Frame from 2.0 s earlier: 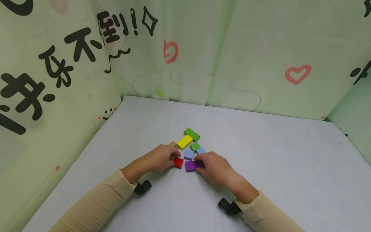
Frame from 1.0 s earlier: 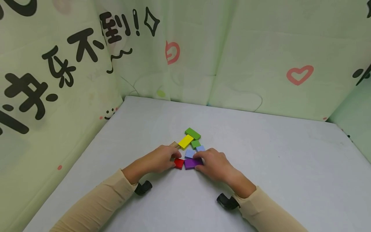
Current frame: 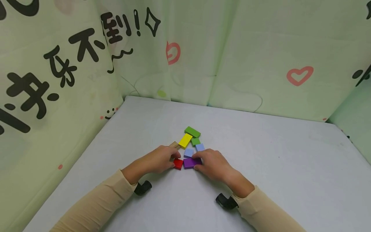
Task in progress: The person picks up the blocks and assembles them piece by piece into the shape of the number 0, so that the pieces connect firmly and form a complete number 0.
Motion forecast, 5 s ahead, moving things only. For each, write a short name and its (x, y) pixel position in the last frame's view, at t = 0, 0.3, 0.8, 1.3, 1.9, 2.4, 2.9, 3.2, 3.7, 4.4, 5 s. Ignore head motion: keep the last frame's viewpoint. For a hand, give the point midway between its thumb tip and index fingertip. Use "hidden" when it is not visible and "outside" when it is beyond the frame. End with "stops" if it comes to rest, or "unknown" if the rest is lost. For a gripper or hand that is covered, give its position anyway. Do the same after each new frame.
red square block: (179, 164) (178, 165) (178, 165) (177, 165) (177, 164) (177, 163) (176, 166) (176, 168) (174, 170) (172, 171) (171, 171)
purple rectangular block: (192, 163) (193, 166) (192, 168) (191, 171) (190, 171) (190, 171) (191, 177) (189, 180) (187, 183) (183, 183) (182, 182)
left hand: (183, 161) (183, 161) (183, 162) (185, 163) (185, 162) (185, 162) (183, 163) (183, 165) (182, 168) (180, 169) (178, 169)
right hand: (198, 162) (198, 165) (198, 167) (197, 169) (196, 169) (198, 169) (199, 175) (198, 178) (195, 181) (192, 181) (190, 180)

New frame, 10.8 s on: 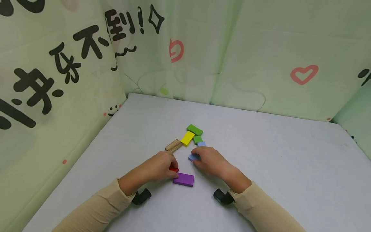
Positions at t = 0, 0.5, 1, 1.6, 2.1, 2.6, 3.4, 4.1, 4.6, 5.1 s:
light blue square block: (193, 157) (193, 158) (193, 158) (193, 160) (194, 162) (195, 162) (196, 165) (196, 168) stops
right hand: (197, 157) (197, 157) (198, 157) (197, 159) (198, 160) (199, 161) (200, 164) (201, 166) stops

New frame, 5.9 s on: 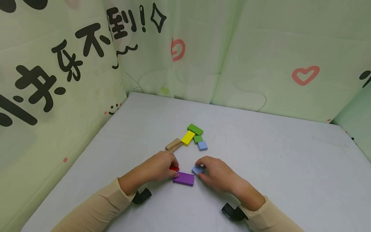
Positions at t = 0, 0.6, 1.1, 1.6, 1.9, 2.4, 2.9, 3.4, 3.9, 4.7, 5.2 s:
right hand: (202, 169) (202, 170) (202, 170) (201, 171) (201, 171) (202, 171) (203, 165) (204, 151) (200, 139) (195, 137) (193, 139)

